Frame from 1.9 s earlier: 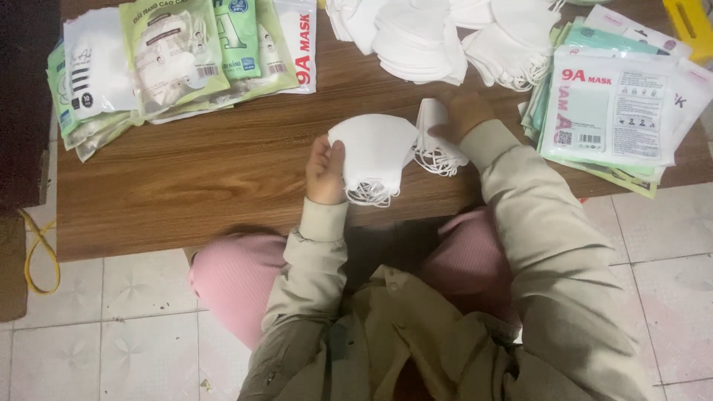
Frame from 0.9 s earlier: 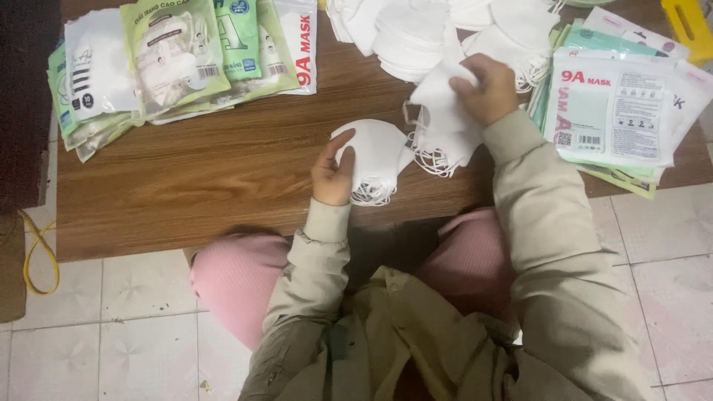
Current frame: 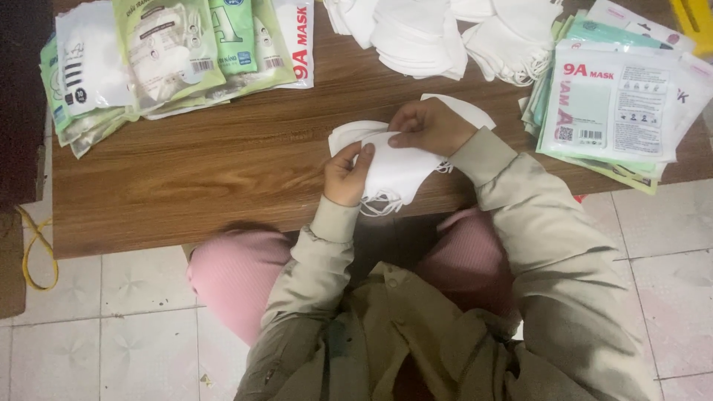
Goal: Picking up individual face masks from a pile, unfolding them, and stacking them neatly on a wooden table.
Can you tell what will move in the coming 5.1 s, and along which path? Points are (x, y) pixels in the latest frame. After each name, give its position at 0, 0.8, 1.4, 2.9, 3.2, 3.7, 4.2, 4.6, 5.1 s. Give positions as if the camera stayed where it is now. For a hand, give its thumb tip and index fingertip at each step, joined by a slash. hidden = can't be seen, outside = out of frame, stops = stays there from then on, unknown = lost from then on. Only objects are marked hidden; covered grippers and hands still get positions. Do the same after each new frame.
stack of white face masks: (359, 147) (374, 157) (375, 159) (361, 150) (362, 150) (377, 155) (366, 150) stops
white face mask: (396, 167) (373, 154) (376, 158) hidden hidden hidden hidden hidden hidden
white face mask: (466, 111) (466, 111) (437, 125) (390, 155) (391, 158) (381, 150) (364, 141) (364, 146) (363, 149)
white face mask: hidden hidden hidden (465, 112) (465, 112) (465, 112) (465, 112) (439, 123) (444, 95)
left hand: (372, 145)/(376, 141) (344, 141)/(350, 136) (351, 143)/(354, 138) (358, 142)/(366, 138) (362, 140)/(371, 137) (348, 142)/(357, 145) (325, 136)/(334, 129) stops
right hand: (392, 143)/(392, 132) (443, 125)/(449, 98) (442, 123)/(451, 97) (395, 136)/(394, 128) (391, 138)/(390, 130) (417, 106)/(415, 108) (442, 123)/(450, 98) (439, 125)/(452, 101) (454, 77)/(458, 72)

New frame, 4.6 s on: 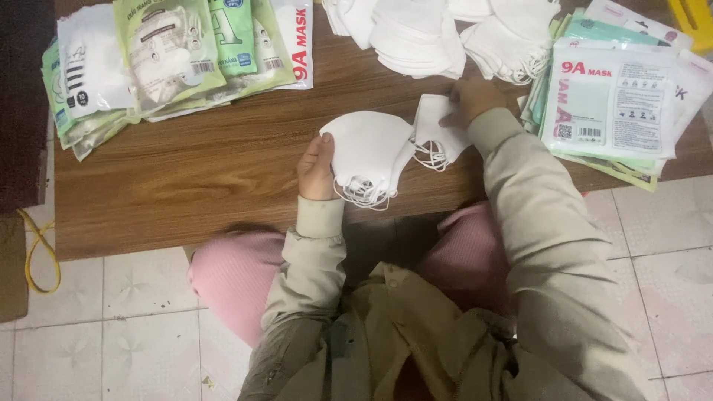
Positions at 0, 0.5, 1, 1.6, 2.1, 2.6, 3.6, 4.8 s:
white face mask: (440, 123) (444, 94) (411, 140) (392, 156) (382, 148) (363, 139) (376, 152) hidden
white face mask: hidden hidden hidden (445, 124) (445, 124) (445, 124) (434, 92) (385, 145)
left hand: (328, 137)/(336, 131) (330, 138)/(337, 132) (343, 140)/(352, 141) (363, 139)/(373, 138) (350, 137)/(358, 132) (325, 135)/(336, 126) (346, 141)/(356, 143) (347, 142)/(347, 131)
right hand: (440, 125)/(452, 101) (454, 77)/(458, 72) (410, 117)/(412, 115) (390, 137)/(391, 130) (402, 107)/(403, 110) (443, 121)/(449, 97) (447, 70)/(455, 65) (412, 105)/(416, 103)

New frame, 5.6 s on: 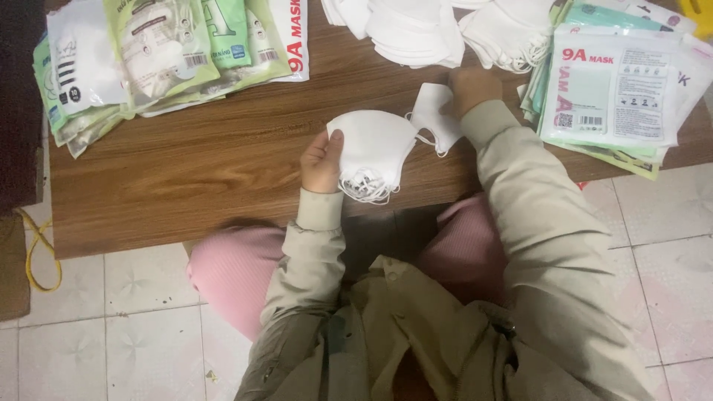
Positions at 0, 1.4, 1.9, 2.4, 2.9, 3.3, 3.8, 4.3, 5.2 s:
stack of white face masks: (372, 148) (373, 148) (379, 147) (379, 151) (372, 155) (368, 159) (352, 158) (405, 114) (386, 97)
white face mask: (437, 113) (392, 146) (390, 146) (387, 148) (379, 150) hidden hidden hidden hidden
white face mask: hidden (456, 94) (456, 94) (431, 106) (425, 99) (383, 150) (293, 127) (327, 142) (360, 150)
left hand: (338, 134)/(342, 124) (345, 132)/(351, 126) (360, 139)/(350, 120) (351, 143)/(358, 131) (356, 144)/(360, 136) (364, 136)/(365, 133) (276, 128)/(276, 124) (303, 130)/(301, 117) (339, 133)/(341, 128)
right hand: (444, 109)/(453, 92) (395, 117)/(392, 112) (396, 106)/(396, 106) (437, 110)/(450, 90) (428, 95)/(433, 81) (379, 148)/(380, 124) (357, 167)/(352, 139) (427, 114)/(422, 89) (440, 97)/(445, 66)

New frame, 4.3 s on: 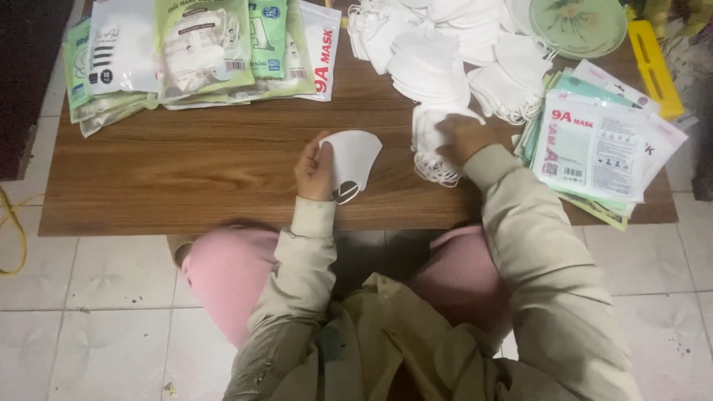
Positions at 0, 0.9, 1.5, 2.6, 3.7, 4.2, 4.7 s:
stack of white face masks: (440, 139) (435, 107) stops
white face mask: (352, 157) (377, 170) (369, 163) (376, 159) (379, 164) (379, 164) (373, 161)
white face mask: hidden (449, 127) (405, 160) (379, 158) (382, 163) (382, 163) (376, 160)
left hand: (327, 145)/(327, 133) (357, 153)/(359, 149) (364, 150)/(369, 146) (356, 150)/(363, 146) (360, 152)/(365, 147) (359, 151)/(365, 147) (355, 150)/(360, 145)
right hand: (436, 149)/(434, 127) (451, 136)/(457, 110) (405, 146)/(407, 139) (450, 122)/(458, 107) (453, 128)/(455, 114) (456, 126)/(453, 110) (447, 106)/(450, 104)

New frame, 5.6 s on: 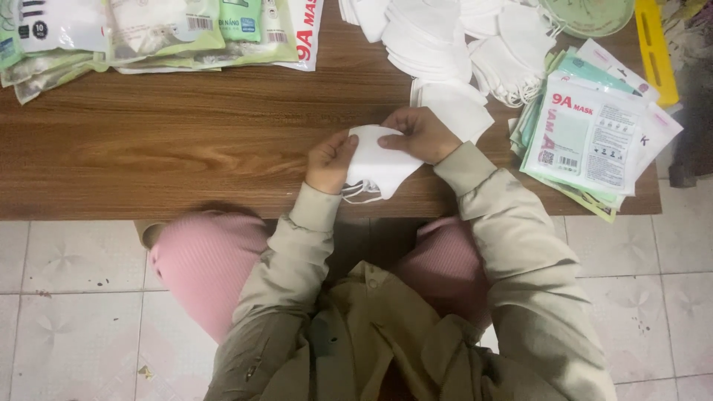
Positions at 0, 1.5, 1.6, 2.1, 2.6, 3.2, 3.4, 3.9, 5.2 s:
white face mask: (382, 157) (356, 149) hidden hidden hidden hidden hidden hidden hidden
white face mask: (457, 109) (393, 152) (386, 152) (378, 154) (383, 148) (380, 142) (380, 142) (373, 140) hidden
white face mask: hidden hidden hidden (455, 108) (455, 108) (455, 108) (446, 113) (446, 104) (369, 136)
left hand: (357, 137)/(362, 133) (349, 134)/(353, 128) (351, 134)/(354, 129) (353, 134)/(356, 129) (363, 147)/(369, 127) (357, 146)/(361, 126) (357, 146)/(361, 126) (351, 143)/(355, 124) (339, 127)/(343, 123)
right hand: (378, 144)/(381, 134) (391, 136)/(395, 126) (386, 136)/(391, 128) (373, 147)/(381, 105) (384, 138)/(387, 127) (441, 116)/(457, 89) (445, 114)/(457, 90) (453, 89)/(458, 84) (401, 128)/(405, 115)

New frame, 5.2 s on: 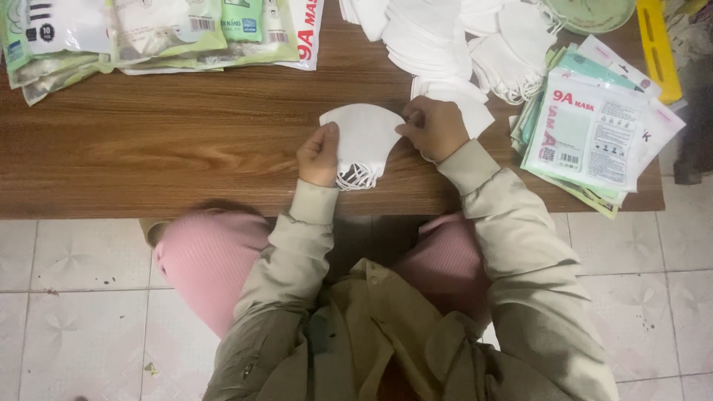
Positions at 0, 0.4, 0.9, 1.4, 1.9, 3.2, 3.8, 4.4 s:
white face mask: (364, 134) (362, 134) (364, 133) (381, 112) (371, 141) (377, 147) stops
left hand: (338, 126)/(342, 123) (336, 125)/(342, 123) (334, 124)/(341, 122) (326, 124)/(338, 122) (346, 127)/(352, 128) (353, 144)/(357, 132) stops
right hand: (401, 127)/(404, 114) (395, 127)/(397, 117) (395, 117)/(394, 107) (417, 101)/(418, 98) (396, 129)/(399, 123) (445, 117)/(458, 92) (444, 117)/(455, 101) (445, 117)/(454, 100)

